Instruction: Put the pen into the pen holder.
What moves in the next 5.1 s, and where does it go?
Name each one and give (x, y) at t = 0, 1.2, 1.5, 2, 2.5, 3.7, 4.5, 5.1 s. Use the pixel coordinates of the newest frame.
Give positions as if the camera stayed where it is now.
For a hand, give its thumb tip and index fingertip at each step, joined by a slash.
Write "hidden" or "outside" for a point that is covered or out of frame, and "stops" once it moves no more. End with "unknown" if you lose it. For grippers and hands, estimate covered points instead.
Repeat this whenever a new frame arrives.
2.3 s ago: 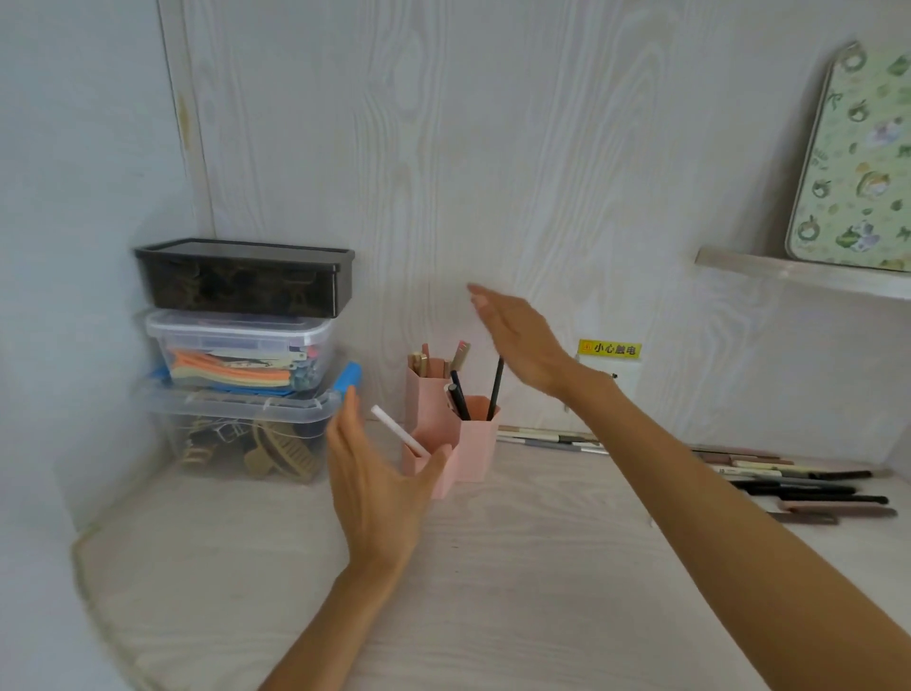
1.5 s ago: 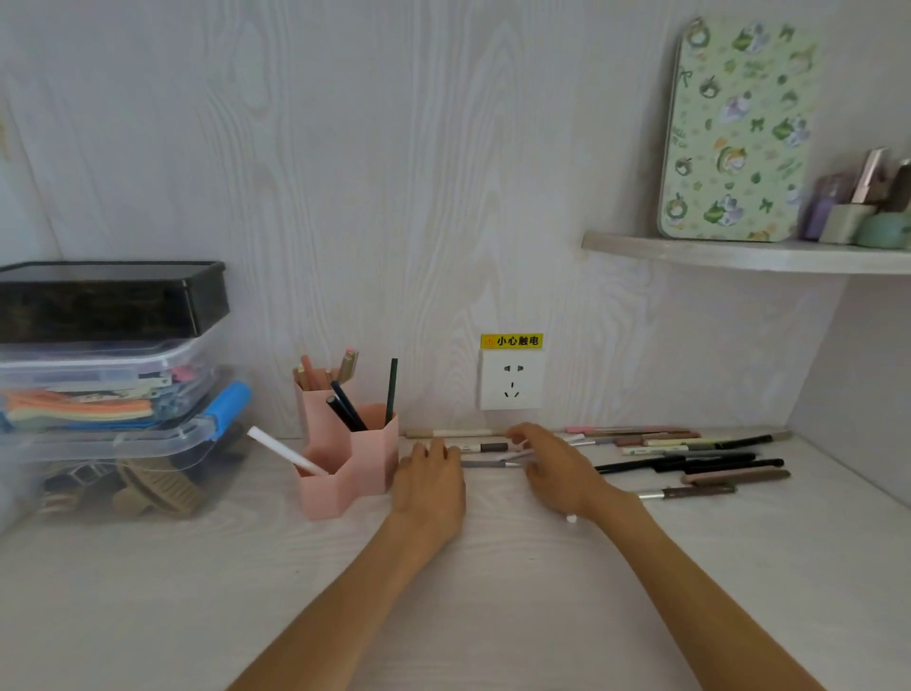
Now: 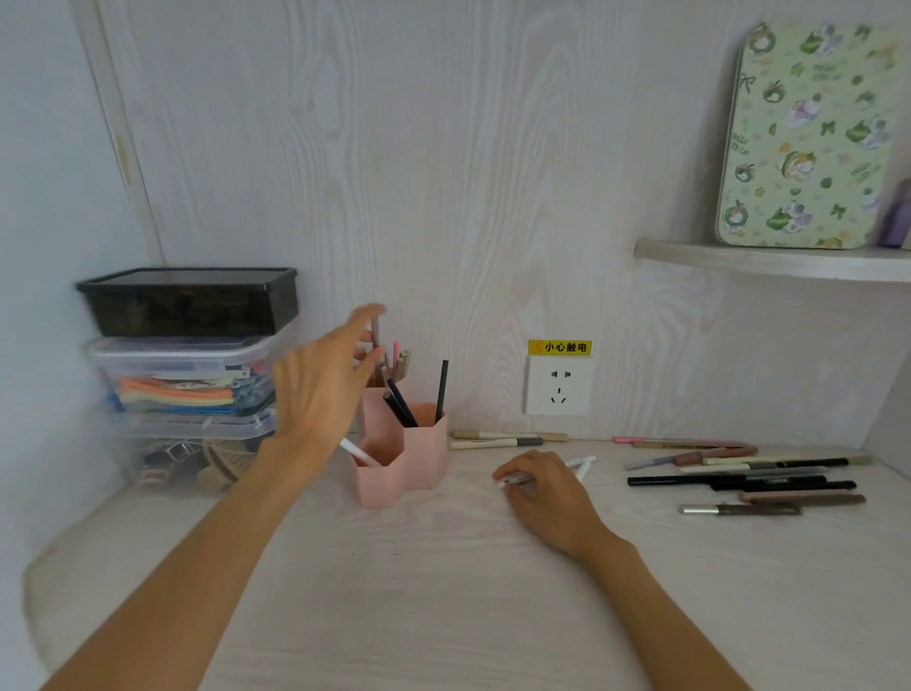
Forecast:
silver-grey makeup pen: (518, 479) (341, 350) (352, 376) hidden hidden hidden hidden hidden
white pen: (584, 469) (584, 469) (584, 469) (584, 469) (495, 488) (350, 437) stops
cream pen with grey cap: (498, 443) (498, 443) (498, 443) (498, 443) (498, 443) (498, 443) (360, 413) (357, 433)
left hand: (384, 348)/(376, 302) (393, 465)/(313, 406) (391, 463)/(310, 408) (404, 468)/(387, 423) (474, 488)/(485, 467) (356, 434)/(332, 399) (344, 456)/(347, 454) (422, 486)/(409, 500)
right hand: (510, 485)/(489, 480) (416, 314)/(416, 308) (385, 361)/(390, 362) (611, 486)/(576, 469) (514, 461)/(503, 447) (506, 448)/(516, 424) (335, 405)/(335, 392) (476, 414)/(458, 409)

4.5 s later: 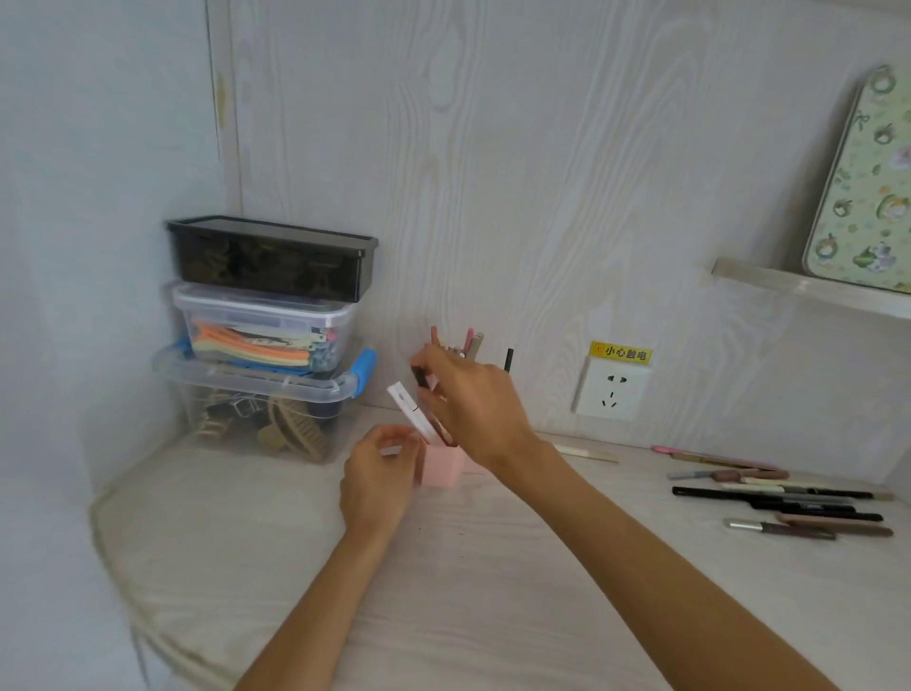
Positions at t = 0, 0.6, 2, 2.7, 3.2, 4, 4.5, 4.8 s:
beige makeup pencil: (581, 453) (581, 453) (440, 297) (445, 336) hidden hidden hidden hidden
slim black pen: (723, 494) (723, 494) (723, 494) (723, 494) (723, 494) (723, 494) (578, 486) (532, 491)
brown pen with silver cap: (780, 529) (780, 529) (780, 529) (780, 529) (780, 529) (735, 520) (602, 500) (560, 497)
left hand: (412, 432)/(412, 430) (494, 470)/(479, 483) (441, 295)/(430, 236) (439, 314)/(428, 289) (549, 371)/(561, 364) (727, 515)/(711, 499) (553, 505)/(571, 479) (516, 502)/(511, 490)
right hand: (421, 381)/(420, 368) (552, 407)/(533, 400) (476, 449)/(492, 412) (482, 448)/(494, 415) (566, 469)/(558, 444) (787, 523)/(772, 482) (653, 490)/(648, 481) (605, 490)/(597, 482)

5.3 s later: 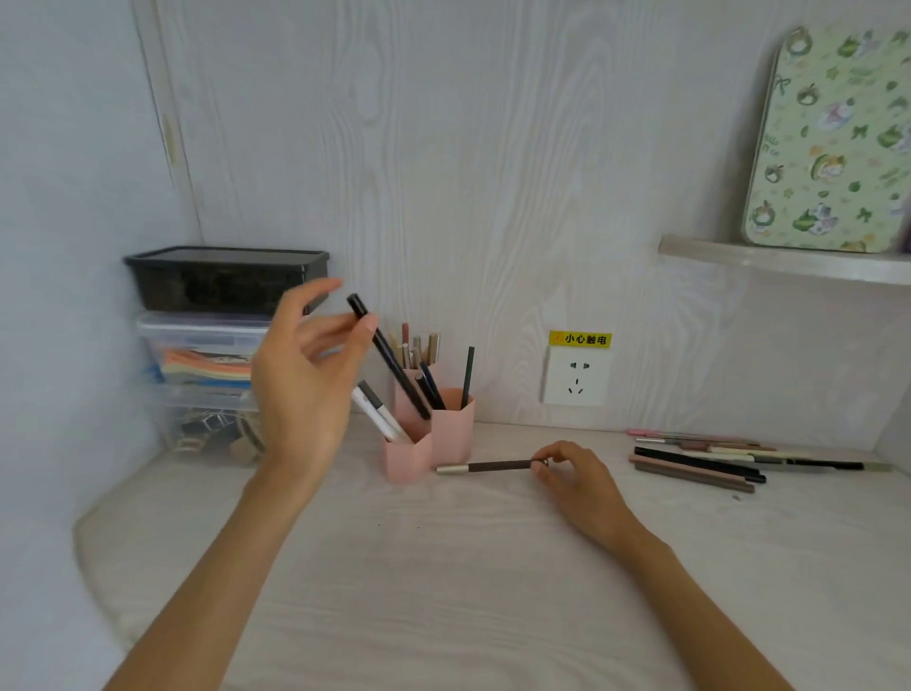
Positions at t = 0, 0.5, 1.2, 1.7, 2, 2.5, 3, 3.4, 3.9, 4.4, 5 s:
slim black pen: (389, 356) (435, 385) (435, 385) (435, 385) (435, 385) (435, 385) (435, 385) hidden hidden hidden hidden
brown pen with silver cap: (491, 466) (511, 457) (460, 382) (444, 388) (444, 388) (444, 388) (444, 388) hidden hidden hidden hidden
dark brown makeup pencil: (693, 479) (693, 479) (693, 479) (693, 479) (693, 479) (693, 479) (646, 482) (466, 456) (397, 412) (393, 400) (393, 400)
dusty pink makeup pencil: (688, 469) (688, 469) (688, 469) (688, 469) (688, 469) (688, 469) (660, 475) (580, 433) (522, 441) (502, 370) (453, 387)
left hand: (374, 319)/(345, 283) (446, 400)/(430, 358) (425, 434)/(375, 418) (451, 458)/(430, 464) (586, 462)/(590, 453) (651, 472)/(643, 461) (624, 474)/(618, 475) (447, 419)/(451, 404) (393, 386)/(380, 368) (411, 423)/(335, 387) (426, 436)/(363, 412)
right hand: (531, 463)/(529, 465) (552, 447)/(550, 442) (458, 354)/(464, 346) (579, 432)/(556, 409) (727, 481)/(706, 449) (702, 485)/(696, 469) (673, 486)/(664, 477) (588, 438)/(583, 431) (543, 428)/(556, 411) (518, 352)/(551, 342) (473, 420)/(471, 370)

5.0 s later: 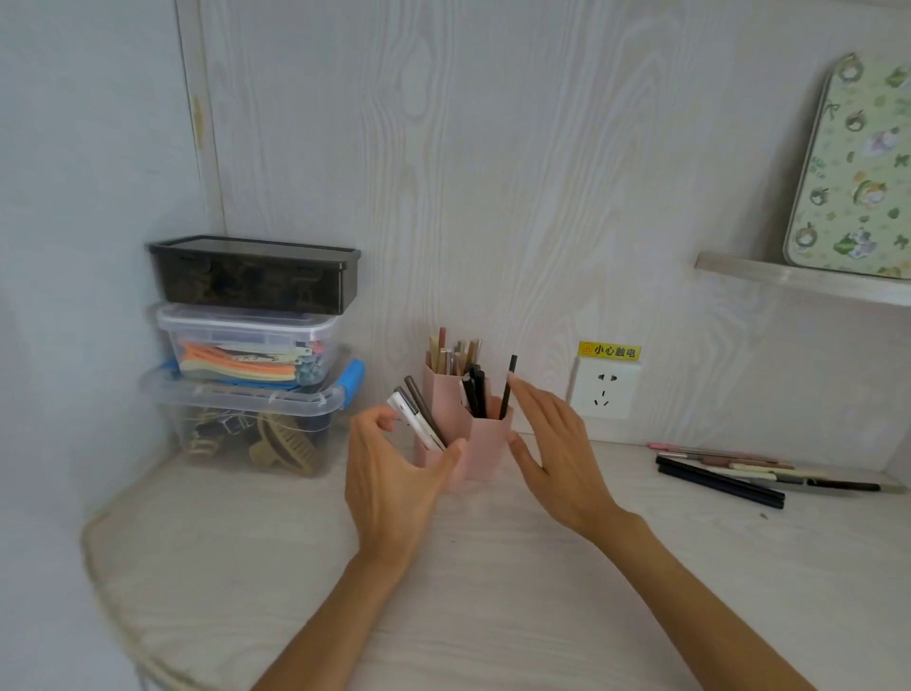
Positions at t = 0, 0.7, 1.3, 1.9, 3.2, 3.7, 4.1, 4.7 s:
black eyeliner pen: (719, 486) (719, 486) (690, 494) (572, 446) (477, 393) (477, 393) (477, 393) hidden
black eyeliner pen with lettering: (720, 477) (720, 477) (713, 494) (581, 442) (502, 286) (452, 361) (452, 361) hidden
left hand: (464, 446)/(399, 419) (684, 484)/(688, 452) (652, 475)/(653, 460) (535, 396)/(525, 380) (460, 450)/(412, 422) (459, 447)/(404, 421) (501, 450)/(485, 460) (709, 475)/(710, 442)
right hand: (510, 431)/(509, 379) (785, 500)/(781, 478) (731, 515)/(737, 511) (616, 432)/(603, 436) (522, 262)/(544, 244) (482, 327)/(462, 336) (629, 458)/(617, 445) (787, 498)/(787, 468)

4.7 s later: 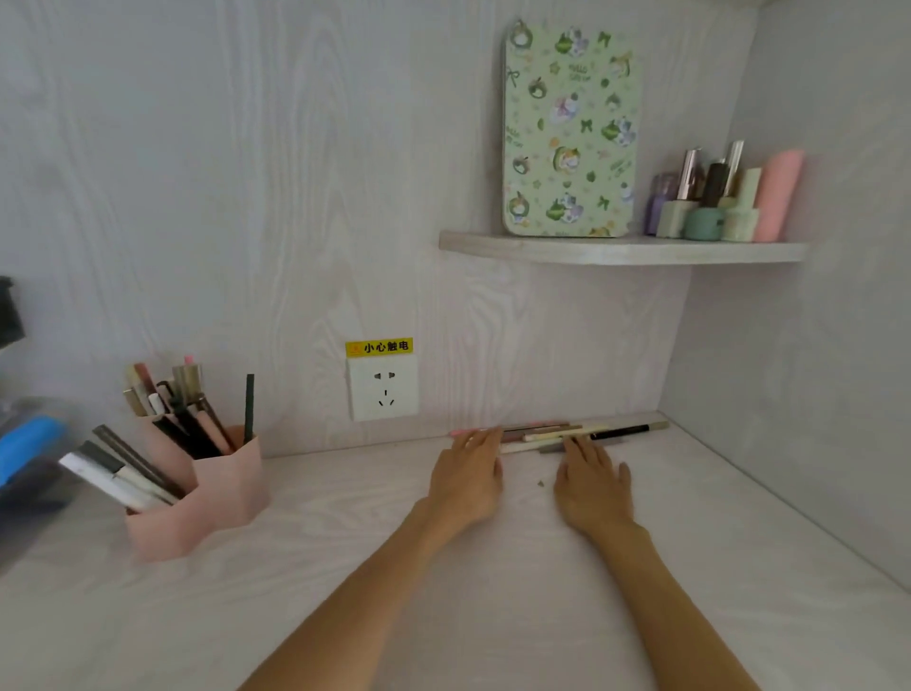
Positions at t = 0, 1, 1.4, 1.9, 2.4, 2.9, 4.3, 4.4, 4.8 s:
white pen with dark cap: (527, 446) (260, 514) (82, 440) (160, 453) stops
grey makeup pencil: (576, 446) (386, 503) (310, 515) (321, 443) (162, 351) (167, 392) hidden hidden hidden
rose-brown makeup pen: (541, 433) (541, 433) (541, 433) (541, 433) (541, 433) (541, 433) (512, 456) (485, 469) (329, 500)
cream yellow pen: (559, 435) (559, 435) (559, 435) (559, 435) (559, 435) (559, 435) (540, 455) (524, 461) (391, 496)
left hand: (494, 456)/(498, 421) (234, 470)/(218, 448) (16, 393)/outside (158, 484)/(63, 455) (166, 488)/(98, 483) (161, 500)/(110, 524) (486, 460)/(499, 452) (455, 474)/(467, 462) (286, 516)/(291, 495)
right hand: (567, 460)/(571, 429) (383, 512)/(370, 505) (310, 510)/(298, 505) (327, 424)/(331, 412) (171, 336)/(173, 299) (250, 369)/(238, 369) (534, 458)/(526, 447) (514, 465)/(508, 460) (369, 509)/(354, 503)

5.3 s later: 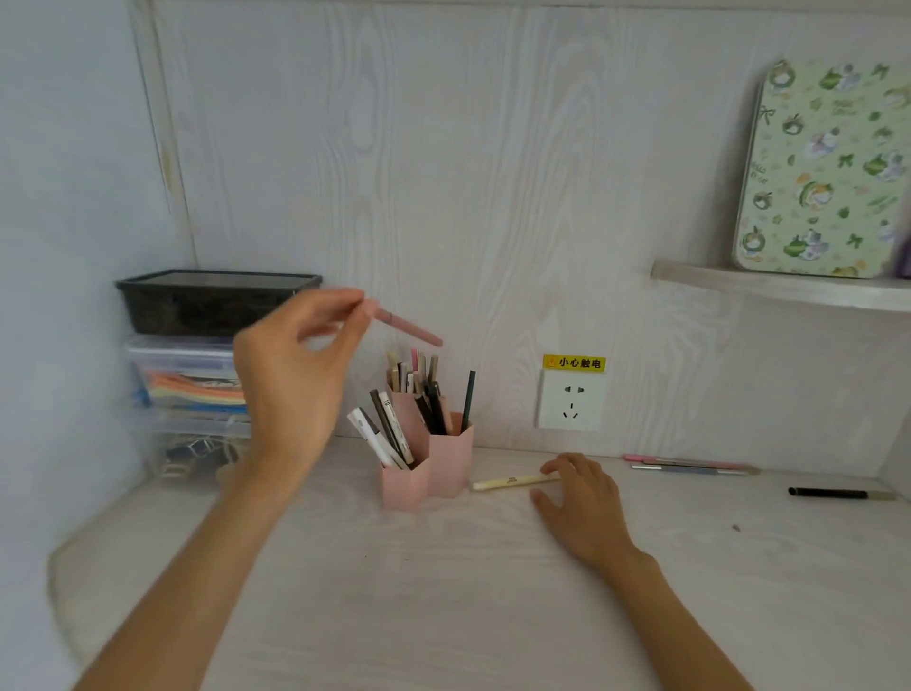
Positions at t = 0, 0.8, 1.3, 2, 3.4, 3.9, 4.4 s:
rose-brown makeup pen: (404, 326) (412, 371) hidden hidden hidden hidden hidden
cream yellow pen: (515, 482) (524, 481) (496, 361) (447, 409) stops
thin silver and grey pencil: (675, 467) (675, 467) (675, 467) (675, 467) (593, 481) (430, 404) (408, 372)
bronze gold makeup pen: (719, 469) (719, 469) (719, 469) (719, 469) (603, 504) (537, 494) (527, 474)
left hand: (375, 307)/(362, 286) (418, 366)/(408, 342) (420, 464)/(365, 434) (425, 473)/(405, 489) (567, 468)/(570, 466) (366, 359)/(372, 348) (406, 333)/(408, 330)
right hand: (534, 490)/(541, 468) (560, 481)/(556, 477) (510, 348)/(519, 324) (499, 368)/(475, 379) (637, 494)/(610, 470) (516, 494)/(502, 484) (520, 474)/(511, 468)

